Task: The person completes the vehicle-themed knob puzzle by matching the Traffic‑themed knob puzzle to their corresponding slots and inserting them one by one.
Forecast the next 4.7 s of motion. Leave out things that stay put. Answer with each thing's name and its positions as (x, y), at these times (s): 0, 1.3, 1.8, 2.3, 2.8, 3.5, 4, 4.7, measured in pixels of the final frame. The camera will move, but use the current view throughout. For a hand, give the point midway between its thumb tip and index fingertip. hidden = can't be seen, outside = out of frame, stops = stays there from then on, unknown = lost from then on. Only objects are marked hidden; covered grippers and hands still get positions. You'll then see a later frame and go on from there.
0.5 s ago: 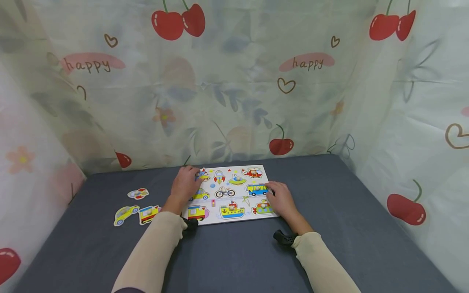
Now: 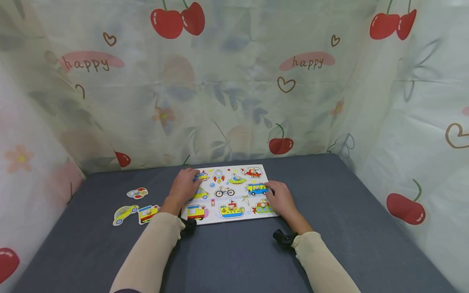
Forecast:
left hand: (202, 175) (197, 181) (195, 184) (191, 185) (181, 186) (164, 188) (156, 189) (147, 190)

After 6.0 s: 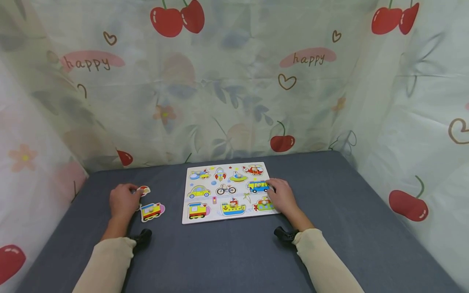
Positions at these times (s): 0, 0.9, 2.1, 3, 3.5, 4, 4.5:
rocket puzzle piece: (141, 190) (144, 191) (153, 191) (170, 186) (176, 181) stops
left hand: (142, 188) (147, 187) (156, 187) (171, 183) (177, 178) (181, 179) (182, 181)

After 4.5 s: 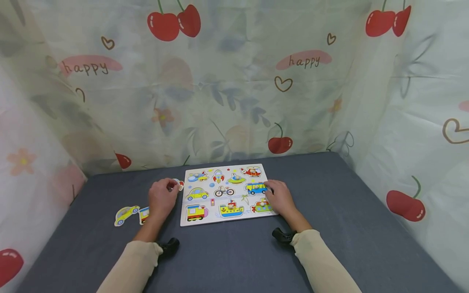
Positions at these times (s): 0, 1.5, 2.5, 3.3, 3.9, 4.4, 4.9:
rocket puzzle piece: (177, 184) (178, 179) (205, 175) (217, 175) stops
left hand: (180, 183) (178, 176) (206, 173) (217, 174) (218, 174) stops

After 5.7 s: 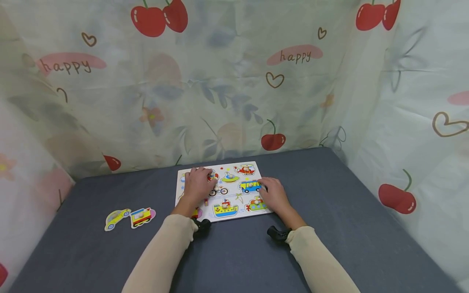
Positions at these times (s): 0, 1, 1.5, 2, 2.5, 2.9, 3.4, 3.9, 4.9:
left hand: (215, 174) (211, 176) (201, 189) (190, 199) (169, 200) (153, 202) (145, 209) (147, 213) (147, 214)

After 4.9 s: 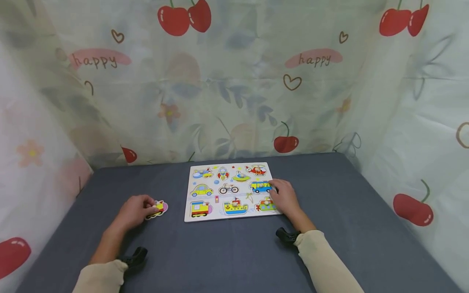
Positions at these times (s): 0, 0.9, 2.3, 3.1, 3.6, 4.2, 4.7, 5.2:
train puzzle piece: (155, 209) (173, 212) (199, 211) stops
left hand: (160, 207) (177, 209) (197, 210) (202, 203) (203, 205) (203, 206) (203, 207) (198, 205)

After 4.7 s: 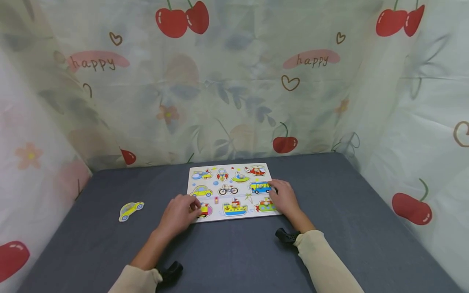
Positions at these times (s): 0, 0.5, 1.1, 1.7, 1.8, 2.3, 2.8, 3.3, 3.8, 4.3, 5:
left hand: (202, 208) (198, 207) (181, 207) (166, 209) (164, 209) (155, 208) (149, 206) (144, 205) (139, 204) (134, 204) (132, 206)

